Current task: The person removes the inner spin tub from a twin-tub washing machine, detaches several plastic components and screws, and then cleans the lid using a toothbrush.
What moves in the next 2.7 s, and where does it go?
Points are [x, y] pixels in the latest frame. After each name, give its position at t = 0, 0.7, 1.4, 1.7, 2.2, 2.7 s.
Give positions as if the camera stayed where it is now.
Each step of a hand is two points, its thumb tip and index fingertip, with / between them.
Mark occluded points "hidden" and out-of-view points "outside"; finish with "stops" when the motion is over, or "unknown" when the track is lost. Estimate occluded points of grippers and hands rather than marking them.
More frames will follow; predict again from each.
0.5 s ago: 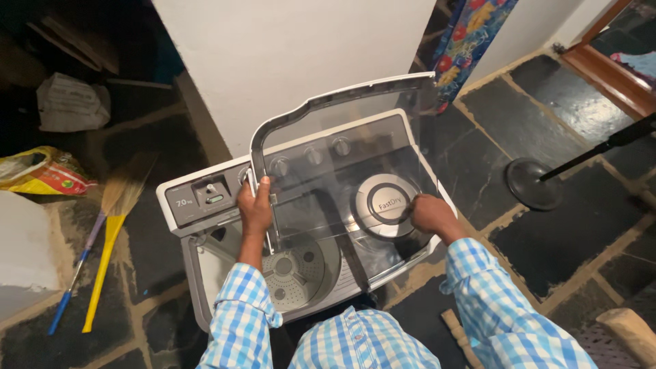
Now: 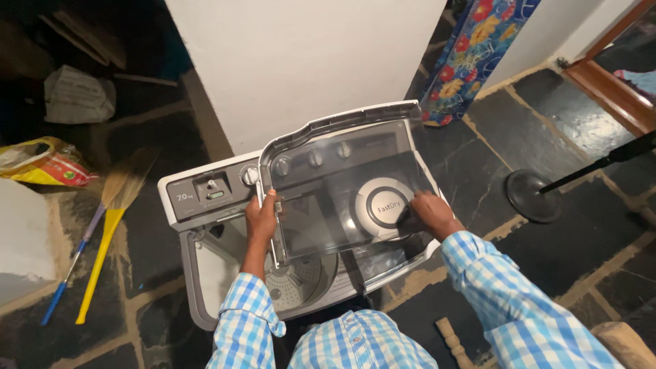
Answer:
transparent washing machine lid: [345, 182] [349, 208] [348, 212] stops
left hand: [272, 192]/[277, 199] [275, 212]/[280, 217] [276, 215]/[279, 220] stops
right hand: [418, 209]/[417, 208] [406, 152]/[408, 149] [406, 134]/[409, 130] [424, 127]/[427, 125] [405, 143]/[406, 136] [406, 144]/[401, 139]

